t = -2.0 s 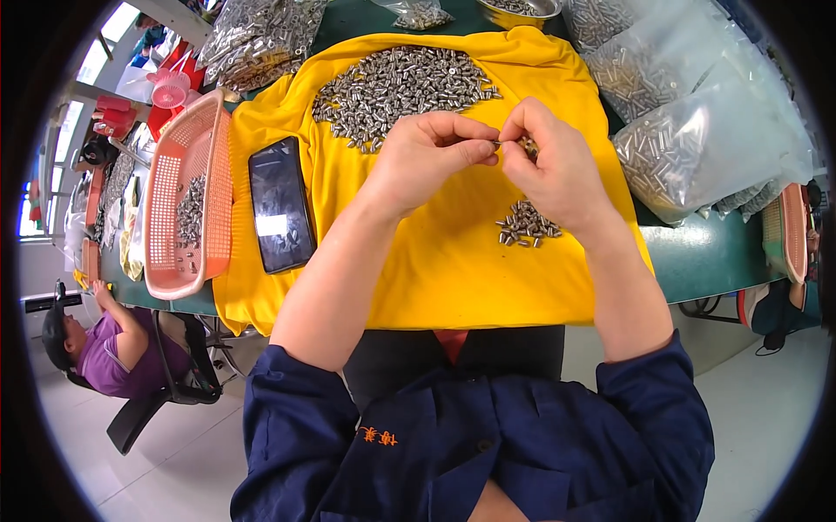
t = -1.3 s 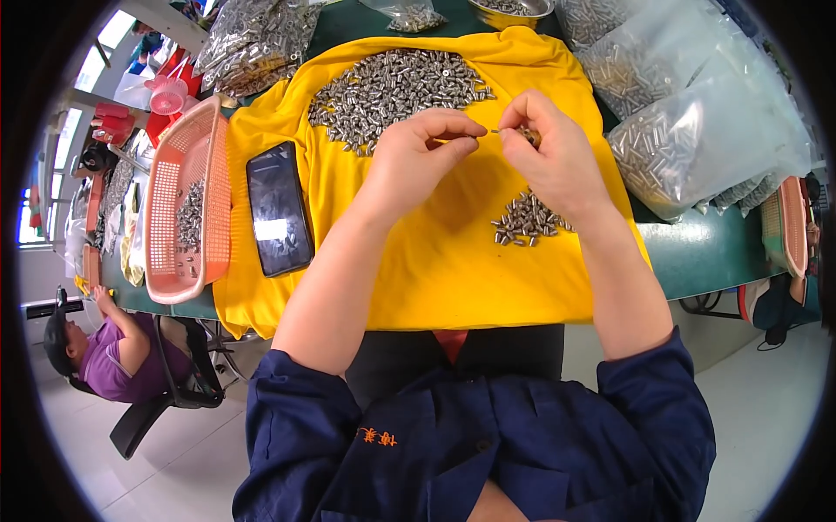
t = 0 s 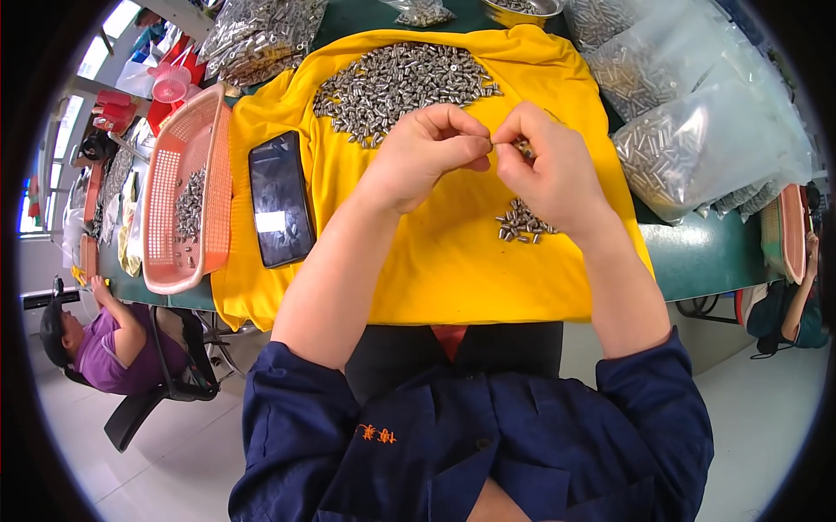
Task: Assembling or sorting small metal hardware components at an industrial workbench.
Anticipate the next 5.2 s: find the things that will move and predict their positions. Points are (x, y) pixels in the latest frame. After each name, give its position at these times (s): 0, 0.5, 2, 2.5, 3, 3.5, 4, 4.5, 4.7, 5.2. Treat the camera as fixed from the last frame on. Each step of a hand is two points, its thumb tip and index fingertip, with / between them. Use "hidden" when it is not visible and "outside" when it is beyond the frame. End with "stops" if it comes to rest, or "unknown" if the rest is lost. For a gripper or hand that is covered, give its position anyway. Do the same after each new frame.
thin metal pin tool: (495, 144) (537, 101) (492, 144) (504, 127) (496, 130) (499, 135) (525, 109) (513, 111) (510, 115) (494, 139)
small silver metal cap: hidden hidden (483, 146) (470, 132) (481, 133) (490, 135) hidden hidden hidden hidden
small silver metal cap: hidden hidden hidden hidden hidden hidden hidden hidden (445, 147) (485, 140)
left hand: (475, 135)/(474, 129) (445, 136)/(451, 119) (475, 147)/(480, 136) (469, 139)/(479, 126) (466, 122)/(475, 115) (473, 131)/(482, 123) (487, 158)/(493, 147) (433, 153)/(429, 141) (444, 151)/(439, 141) (473, 140)/(477, 129)
right hand: (511, 138)/(514, 134) (545, 107)/(548, 105) (501, 149)/(502, 142) (507, 134)/(509, 130) (506, 135)/(508, 132) (506, 139)/(508, 135) (529, 114)/(526, 116) (521, 116)/(520, 112) (518, 120)/(518, 118) (502, 141)/(504, 139)

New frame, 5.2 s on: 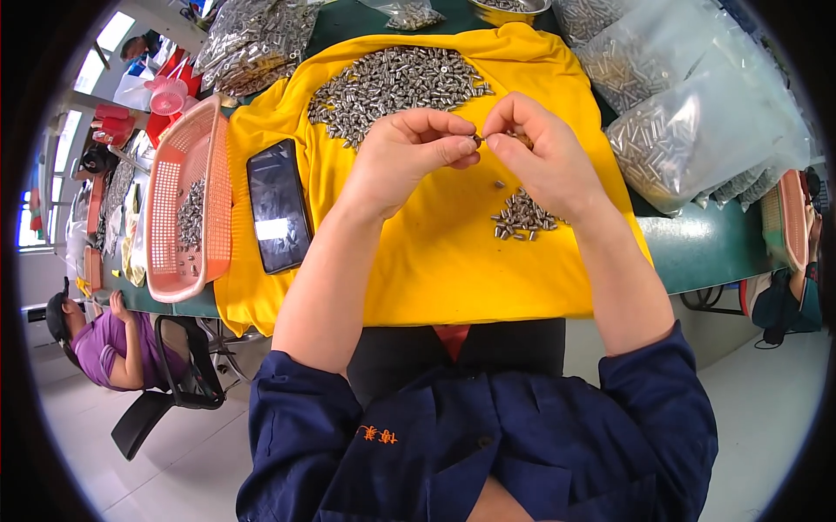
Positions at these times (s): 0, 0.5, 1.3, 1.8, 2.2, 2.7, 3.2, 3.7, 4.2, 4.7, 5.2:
thin metal pin tool: (485, 138) (482, 145) (487, 132) (489, 133) (508, 109) (493, 118) (486, 131) (481, 137) (488, 128) (487, 131) (483, 136)
small silver metal cap: (475, 140) (476, 146) (478, 135) (482, 133) (479, 160) (474, 191) stops
small silver metal cap: hidden hidden hidden hidden hidden (439, 142) (474, 135) (476, 139) (465, 131) (478, 131) (477, 136)
left hand: (464, 140)/(468, 129) (466, 150)/(471, 141) (460, 128)/(469, 122) (471, 133)/(474, 126) (493, 181)/(506, 162) (432, 141)/(439, 132) (465, 138)/(469, 125) (468, 142)/(472, 131) (456, 134)/(462, 121) (462, 128)/(469, 118) (468, 135)/(472, 128)
right hand: (492, 139)/(494, 138) (487, 149)/(489, 142) (495, 132)/(497, 132) (496, 135)/(499, 135) (519, 110)/(518, 109) (500, 123)/(502, 118) (496, 134)/(496, 132) (490, 142)/(493, 137) (498, 131)/(500, 125) (495, 134)/(496, 131) (493, 142)/(496, 134)

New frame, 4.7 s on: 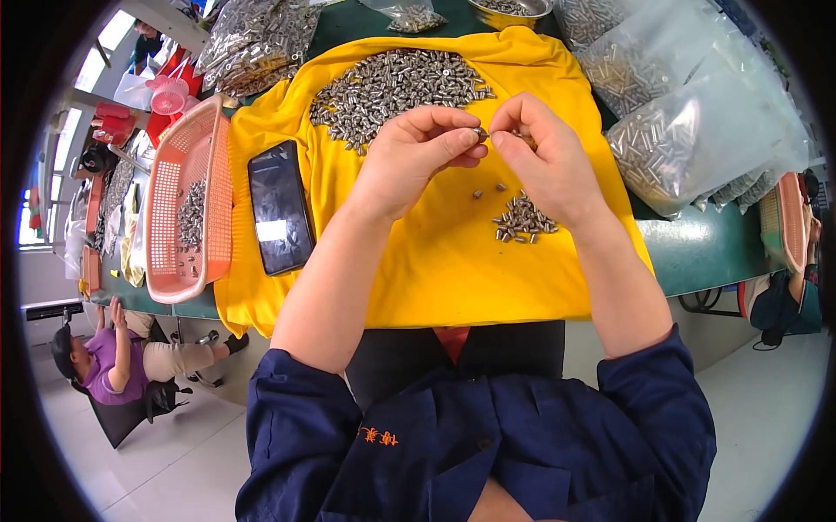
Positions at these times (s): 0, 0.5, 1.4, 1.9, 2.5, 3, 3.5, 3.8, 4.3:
thin metal pin tool: (490, 134) (486, 139) (491, 134) (492, 144) (576, 142) (609, 236) (615, 227) (620, 218) (617, 219)
small silver metal cap: (481, 134) (480, 139) (475, 131) (485, 144) (418, 135) hidden hidden hidden hidden
left hand: (465, 131)/(472, 121) (471, 138)/(475, 131) (461, 128)/(465, 119) (473, 145)/(476, 135) (427, 143)/(425, 137) outside (460, 161)/(464, 139) (563, 218)/(568, 183) (542, 211)/(548, 172)
right hand: (498, 137)/(499, 134) (496, 145)/(499, 137) (506, 133)/(505, 127) (500, 145)/(503, 140) (585, 161)/(590, 155) (614, 243)/(617, 241) (620, 235)/(621, 235) (624, 225)/(625, 225) (624, 224)/(625, 224)

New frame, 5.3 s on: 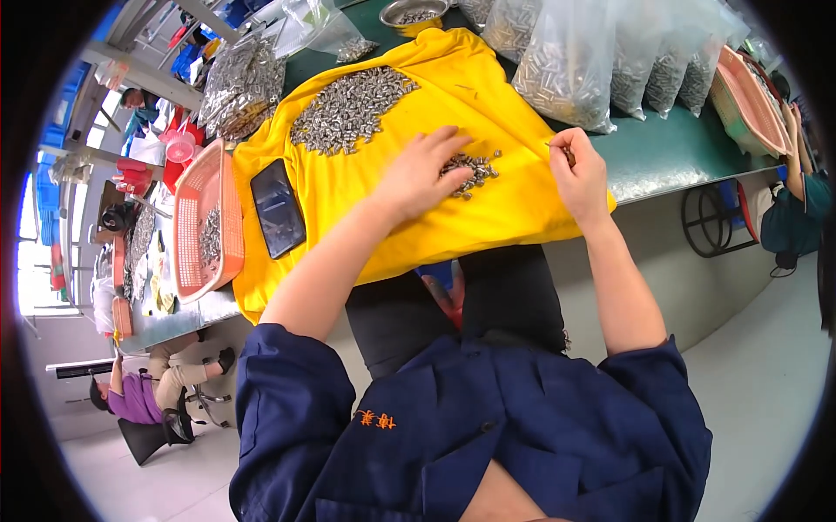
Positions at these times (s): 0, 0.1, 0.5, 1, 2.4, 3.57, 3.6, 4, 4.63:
thin metal pin tool: (549, 144) (548, 142) (548, 144) (548, 144) (551, 145) (572, 140) (571, 141) (554, 144) (569, 141)
large handful of silver metal caps: (466, 172) (472, 169) (474, 172) (481, 177) (457, 118) (220, 234) (220, 234) hidden hidden
left hand: (467, 172)/(463, 136) (479, 185)/(481, 148) (482, 181)/(485, 159) (490, 189)/(491, 170) (467, 88)/(472, 105) (189, 208)/(200, 214) (190, 208)/(198, 213) (267, 184)/(263, 166) (414, 195)/(409, 160)
right hand: (555, 147)/(557, 145) (555, 147)/(557, 145) (555, 148)/(556, 145) (556, 149)/(557, 147) (559, 151)/(560, 147) (576, 143)/(575, 143) (575, 143)/(575, 143) (561, 148)/(561, 145) (574, 147)/(576, 144)

